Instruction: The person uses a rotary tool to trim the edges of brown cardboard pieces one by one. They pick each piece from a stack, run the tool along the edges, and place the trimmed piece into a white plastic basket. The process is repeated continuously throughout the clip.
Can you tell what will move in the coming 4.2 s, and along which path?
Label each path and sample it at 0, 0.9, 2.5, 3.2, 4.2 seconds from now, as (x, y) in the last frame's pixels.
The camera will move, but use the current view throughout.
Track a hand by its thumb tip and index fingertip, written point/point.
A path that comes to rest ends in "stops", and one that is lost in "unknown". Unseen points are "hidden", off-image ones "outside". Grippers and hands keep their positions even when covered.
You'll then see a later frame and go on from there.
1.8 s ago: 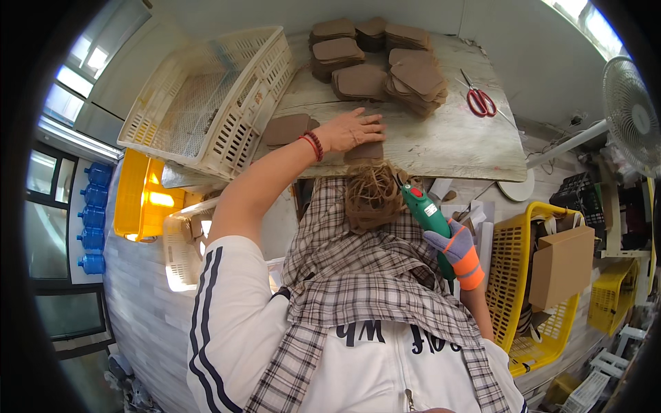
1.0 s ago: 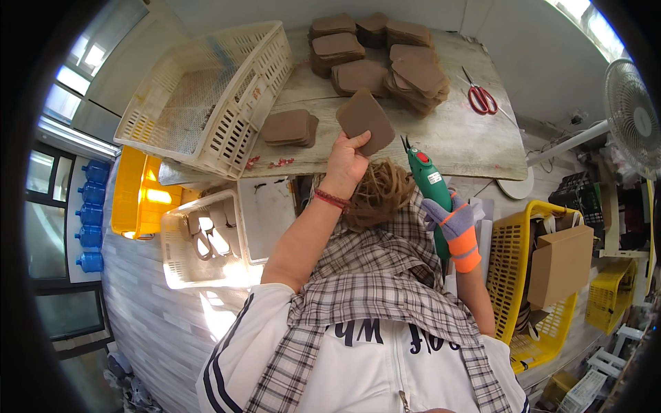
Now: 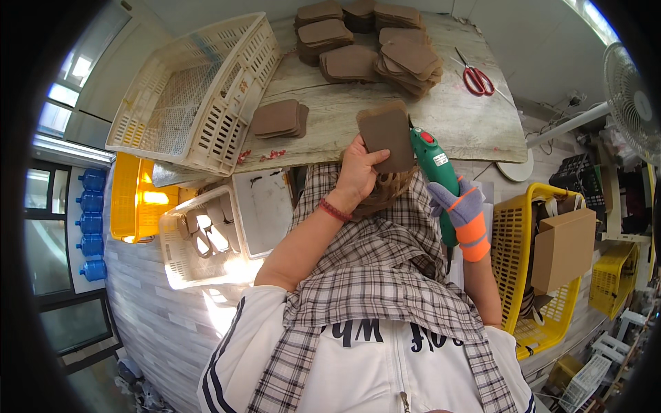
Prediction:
green electric cutter: (438, 168) (432, 191) (406, 230) (405, 218) (419, 220)
brown cardboard piece: (387, 137) (375, 181) (347, 221) (358, 221) (349, 207)
left hand: (388, 150)/(384, 131) (368, 183)/(383, 168) (333, 211)/(334, 205) (353, 207)/(355, 198) (352, 195)/(355, 184)
right hand: (430, 185)/(436, 183) (427, 212)/(434, 200) (410, 254)/(415, 234) (407, 244)/(413, 224) (416, 246)/(428, 219)

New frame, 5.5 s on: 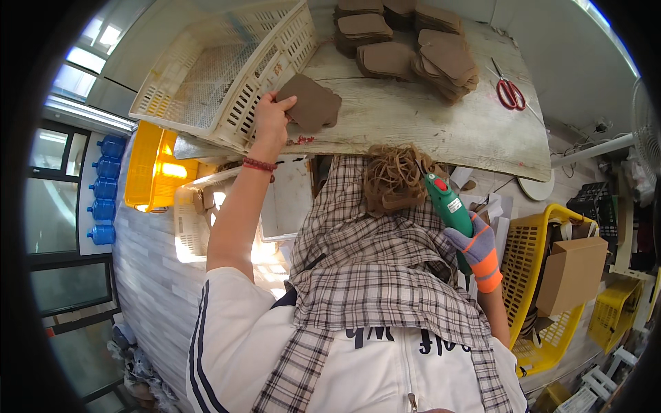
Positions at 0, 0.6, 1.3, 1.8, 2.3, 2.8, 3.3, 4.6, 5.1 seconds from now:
green electric cutter: (450, 209) (449, 207) (451, 208) (453, 205) (457, 197) (452, 176) (470, 172) (463, 192) (455, 200)
brown cardboard piece: hidden hidden hidden (395, 118) (393, 100) (391, 95) (422, 93) (409, 166) (387, 158)
stack of brown cardboard pieces: (385, 60) (385, 60) (388, 91) (392, 100) (379, 103) stops
left hand: (295, 96)/(290, 91) (339, 74)/(338, 61) (385, 98)/(378, 78) (380, 122)/(379, 104) (386, 118)/(372, 112) (388, 103)/(383, 91) (425, 112)/(416, 93) (397, 172)/(407, 155) (378, 150)/(378, 139)
right hand: (444, 231)/(453, 218) (442, 226)/(451, 215) (444, 224)/(453, 216) (446, 224)/(454, 215) (448, 214)/(457, 206) (444, 194)/(450, 186) (460, 192)/(465, 183) (454, 216)/(463, 202) (452, 223)/(458, 209)

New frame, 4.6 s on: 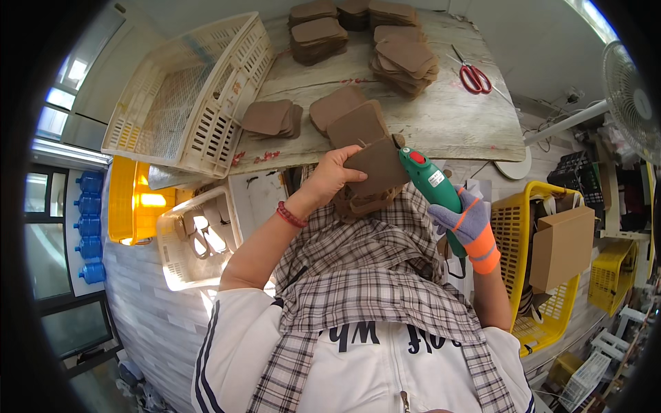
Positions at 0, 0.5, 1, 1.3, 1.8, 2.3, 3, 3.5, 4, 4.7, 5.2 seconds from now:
green electric cutter: (435, 186) (428, 195) (420, 202) (414, 200) (415, 200) (425, 197) (431, 198) (438, 176) (447, 169) (440, 196) (427, 192)
brown cardboard piece: (376, 167) (352, 163) (358, 182) (361, 192) (338, 176) (261, 119) stops
brown cardboard piece: (357, 125) (357, 125) (357, 125) (357, 125) (357, 125) (357, 125) (368, 133) (372, 94) (399, 124) (375, 154) (359, 177)
left hand: (366, 175)/(374, 156) (344, 155)/(343, 144) (354, 170)/(356, 159) (362, 184)/(372, 148) (334, 168)/(328, 119) (249, 106)/(244, 92) (357, 145)/(349, 138) (376, 110)/(367, 93) (397, 137)/(390, 119) (360, 165)/(367, 144) (348, 174)/(352, 158)
right hand: (429, 211)/(437, 195) (427, 218)/(432, 203) (420, 228)/(427, 214) (416, 225)/(422, 210) (416, 224)/(424, 205) (424, 220)/(432, 209) (426, 219)/(435, 210) (430, 198)/(437, 184) (438, 192)/(443, 181) (437, 220)/(444, 202) (425, 218)/(432, 200)

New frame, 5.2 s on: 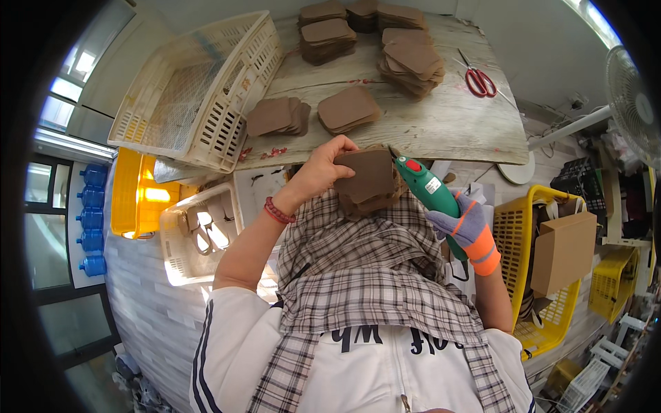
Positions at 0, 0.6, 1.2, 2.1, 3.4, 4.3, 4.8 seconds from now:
green electric cutter: (431, 191) (421, 203) (407, 202) (428, 193) (448, 165) (455, 187) (436, 184)
brown cardboard piece: (365, 173) (350, 172) (357, 195) (271, 111) stops
brown cardboard piece: (347, 106) (347, 106) (347, 106) (347, 106) (395, 90) (393, 140) (379, 166)
left hand: (353, 171)/(357, 156) (345, 160)/(344, 151) (359, 189)/(371, 158) (337, 114)/(327, 94) (388, 104)/(381, 92) (376, 146)/(383, 128) (367, 166)/(377, 150)
right hand: (428, 216)/(436, 199) (421, 227)/(429, 211) (409, 227)/(416, 210) (424, 214)/(432, 207) (440, 183)/(443, 181) (451, 209)/(458, 196) (431, 206)/(438, 194)

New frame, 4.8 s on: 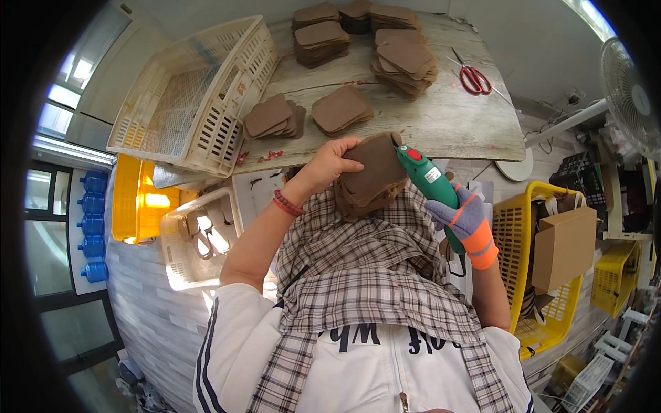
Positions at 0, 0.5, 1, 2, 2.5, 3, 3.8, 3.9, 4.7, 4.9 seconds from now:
green electric cutter: (432, 183) (426, 191) (415, 194) (429, 175) (426, 172) (430, 165) (437, 184) (438, 184) (431, 179) (431, 166)
brown cardboard piece: (372, 166) (353, 166) (351, 168) (332, 116) (353, 115) (366, 122) (276, 109) (276, 109) (264, 113) (264, 113)
brown cardboard piece: (340, 106) (340, 106) (340, 106) (340, 106) (340, 106) (340, 106) (340, 106) (340, 106) (353, 95) (359, 88)
left hand: (363, 167)/(372, 151) (342, 162)/(349, 142) (347, 159)/(350, 127) (327, 117)/(327, 107) (360, 120)/(353, 108) (371, 128)/(365, 114) (276, 96)/(271, 88) (288, 97)/(281, 87) (349, 110)/(336, 106) (356, 100)/(351, 92)
right hand: (427, 205)/(434, 193) (425, 214)/(430, 203) (417, 218)/(422, 206) (422, 194)/(427, 184) (416, 191)/(425, 184) (422, 186)/(430, 177) (431, 205)/(438, 196) (431, 205)/(438, 196) (424, 197)/(434, 189) (424, 186)/(432, 178)

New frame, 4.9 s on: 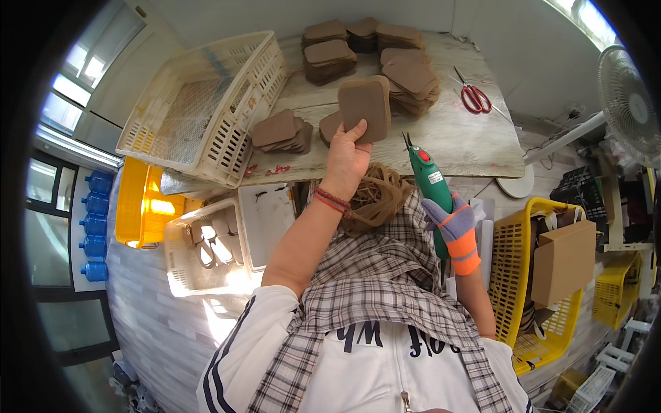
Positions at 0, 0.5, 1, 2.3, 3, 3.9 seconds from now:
green electric cutter: (432, 184) (435, 176) (447, 172) (427, 200) (411, 206) (426, 203)
brown cardboard piece: (365, 108) (382, 108) (404, 136) (360, 176) (360, 193) (265, 132)
left hand: (361, 119)/(356, 111) (380, 121)/(373, 110) (400, 148)/(397, 134) (352, 169)/(351, 156) (360, 183)/(361, 173) (297, 119)/(294, 99)
right hand: (425, 202)/(432, 195) (428, 195)/(434, 191) (438, 189)/(443, 187) (425, 222)/(431, 211) (411, 228)/(418, 215) (424, 222)/(429, 215)

